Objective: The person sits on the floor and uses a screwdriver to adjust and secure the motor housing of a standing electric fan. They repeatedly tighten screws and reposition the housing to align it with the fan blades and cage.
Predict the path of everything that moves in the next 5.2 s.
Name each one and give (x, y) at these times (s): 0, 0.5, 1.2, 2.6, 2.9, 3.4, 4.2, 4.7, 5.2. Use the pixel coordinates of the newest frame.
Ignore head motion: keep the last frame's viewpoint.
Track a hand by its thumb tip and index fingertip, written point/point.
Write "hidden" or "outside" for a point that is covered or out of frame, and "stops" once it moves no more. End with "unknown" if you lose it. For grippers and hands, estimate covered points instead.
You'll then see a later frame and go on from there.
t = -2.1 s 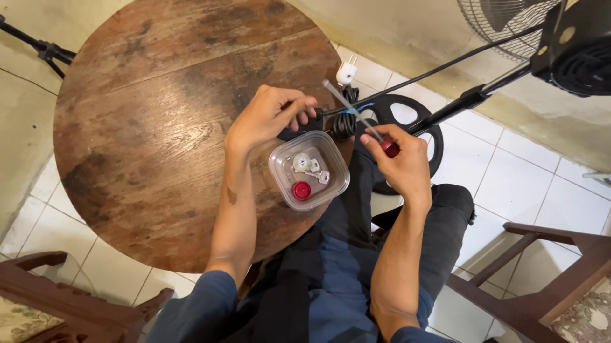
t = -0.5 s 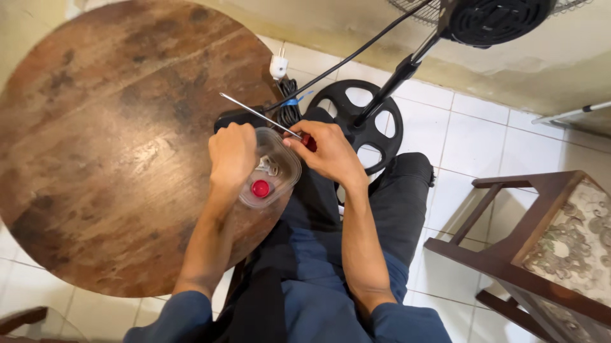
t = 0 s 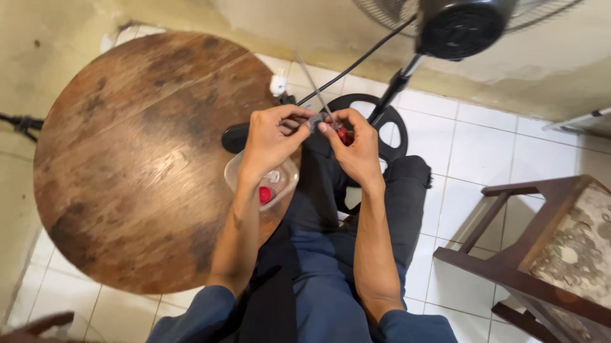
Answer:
red-handled screwdriver: (331, 116) (430, 111) (448, 111) (444, 109) (445, 107) (447, 106) (456, 101) (450, 109) (419, 106)
small round white-grey gear: (316, 121) (426, 111) (464, 99) (479, 94) (480, 96) (487, 95) (500, 84) (480, 95) (402, 65)
black standing fan: (461, 19) (461, 19) (461, 19) (403, 9) (400, 8) (409, 10) (409, 11) (441, 16) (441, 16)
left hand: (308, 124)/(311, 113) (386, 114)/(391, 100) (397, 82)/(394, 69) (390, 54)/(395, 48) (386, 55)/(392, 49) (405, 56)/(400, 49) (409, 58)/(400, 44) (407, 101)/(421, 102) (380, 83)/(385, 81)
right hand: (321, 126)/(329, 120) (413, 115)/(415, 117) (427, 109)/(427, 112) (425, 107)/(423, 112) (424, 107)/(423, 112) (427, 106)/(425, 111) (433, 101)/(432, 105) (425, 114)/(426, 114) (409, 116)/(405, 111)

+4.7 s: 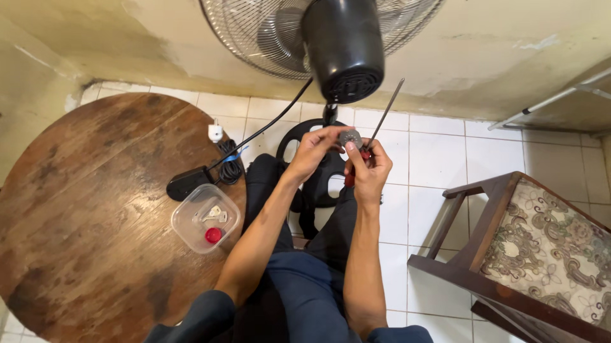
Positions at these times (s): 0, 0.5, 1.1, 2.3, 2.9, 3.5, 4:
red-handled screwdriver: (372, 138) (342, 138) (331, 157) (318, 161) (211, 193) (216, 185) (218, 180)
clear plastic container: (205, 219) (205, 219) (205, 219) (205, 219) (205, 219) (204, 210) (163, 220)
small round white-grey gear: (350, 139) (307, 117) (302, 115) (279, 134) (205, 218) (186, 218) (186, 218)
left hand: (335, 133)/(350, 131) (306, 119)/(313, 116) (301, 117)/(309, 114) (279, 131)/(285, 125) (209, 210)/(211, 200) (185, 206)/(192, 191) (179, 183)/(176, 180)
right hand: (350, 144)/(353, 144) (333, 148)/(332, 143) (329, 167)/(326, 167) (316, 173)/(313, 174) (215, 204)/(215, 199) (212, 198)/(218, 189) (216, 188)/(224, 192)

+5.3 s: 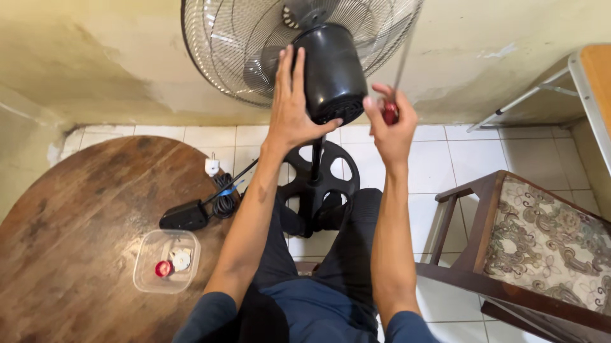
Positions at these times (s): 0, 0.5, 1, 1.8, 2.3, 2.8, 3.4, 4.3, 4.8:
red-handled screwdriver: (394, 93) (375, 39) (369, 37) (372, 42) (370, 44) (377, 52) (353, 161) (205, 199) (201, 183)
black fan control box: (183, 216) (183, 216) (183, 216) (183, 216) (183, 216) (183, 216) (183, 216) (189, 211) (179, 203)
left hand: (343, 122)/(298, 48) (348, 107)/(307, 31) (324, 110)/(306, 31) (345, 110)/(316, 30) (342, 111)/(314, 31) (319, 95)/(308, 39) (296, 158)/(301, 138) (189, 219)/(176, 195) (182, 205)/(175, 186)
right hand: (368, 98)/(373, 90) (356, 28)/(352, 24) (355, 31)/(356, 24) (357, 34)/(359, 32) (357, 36)/(360, 35) (362, 47)/(364, 42) (331, 155)/(333, 157) (207, 221)/(216, 211) (203, 218)/(200, 189)

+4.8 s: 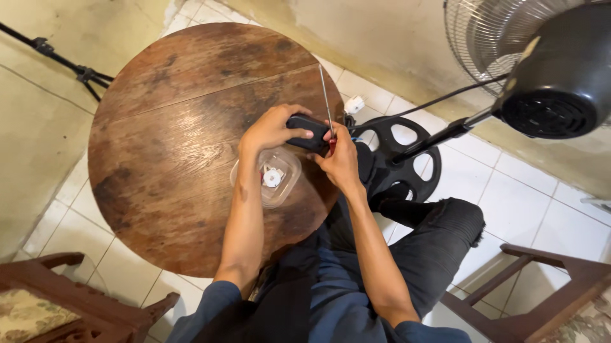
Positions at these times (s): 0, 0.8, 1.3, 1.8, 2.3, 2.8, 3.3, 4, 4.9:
red-handled screwdriver: (330, 124) (487, 157) (567, 178) (563, 163) (556, 162) (546, 164) (533, 168) outside outside
black fan control box: (307, 133) (482, 160) outside outside outside outside outside outside outside
bundled black power cord with white plug: (349, 126) (419, 185) (501, 184) (521, 174) (529, 172) (534, 175) (533, 181) (602, 193) (602, 193)
left hand: (309, 136)/(309, 114) (435, 181)/(465, 131) (535, 149)/(548, 116) (532, 128)/(547, 96) (522, 129)/(540, 98) (511, 130)/(520, 105) (498, 137)/(502, 115) (535, 116)/(549, 83) (570, 96)/(582, 37)
right hand: (313, 157)/(326, 129) (429, 181)/(466, 172) (540, 164)/(552, 153) (542, 147)/(551, 138) (540, 147)/(545, 140) (532, 149)/(524, 146) (518, 155)/(516, 148) (595, 140)/(601, 129) outside

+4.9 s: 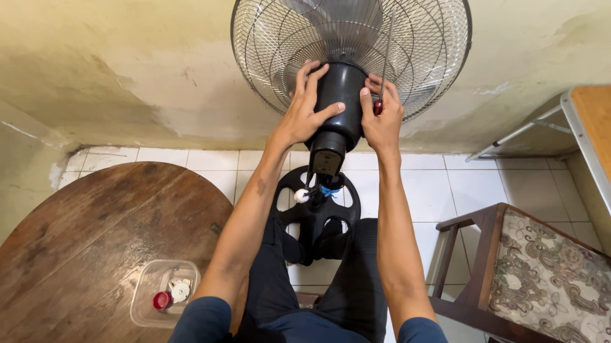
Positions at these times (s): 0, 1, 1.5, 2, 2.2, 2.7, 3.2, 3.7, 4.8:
red-handled screwdriver: (381, 93) (382, 90) (380, 88) (382, 89) (384, 90) (371, 91) (366, 94) (355, 104) (349, 190)
left hand: (341, 108)/(324, 67) (344, 105)/(324, 60) (355, 104)/(325, 60) (354, 98)/(327, 64) (354, 98)/(327, 65) (343, 95)/(341, 62) (352, 90)/(354, 61) (349, 89)/(354, 62) (333, 127)/(323, 77)
right hand: (367, 89)/(367, 82) (359, 82)/(370, 76) (359, 85)/(369, 73) (362, 87)/(370, 78) (365, 85)/(369, 76) (360, 91)/(371, 86) (359, 94)/(373, 87) (348, 102)/(370, 89) (344, 205)/(346, 193)

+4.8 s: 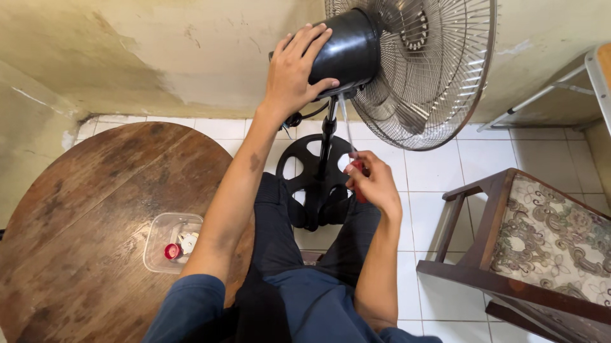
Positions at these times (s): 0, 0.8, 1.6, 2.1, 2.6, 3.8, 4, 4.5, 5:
red-handled screwdriver: (353, 152) (344, 146) (341, 150) (340, 149) (341, 148) (340, 150) (338, 150) (329, 152) (337, 152)
left hand: (337, 85)/(327, 31) (334, 83)/(327, 30) (333, 85)/(328, 32) (339, 83)/(335, 28) (355, 88)/(371, 22) (358, 85)/(371, 20) (358, 85)/(370, 20) (359, 79)/(368, 18) (363, 81)/(375, 14)
right hand: (347, 167)/(349, 156) (340, 156)/(343, 153) (335, 159)/(339, 156) (335, 158)/(337, 158) (337, 157)/(338, 153) (349, 151)/(338, 153) (336, 144)/(332, 153) (334, 152)/(326, 152) (343, 151)/(333, 154)

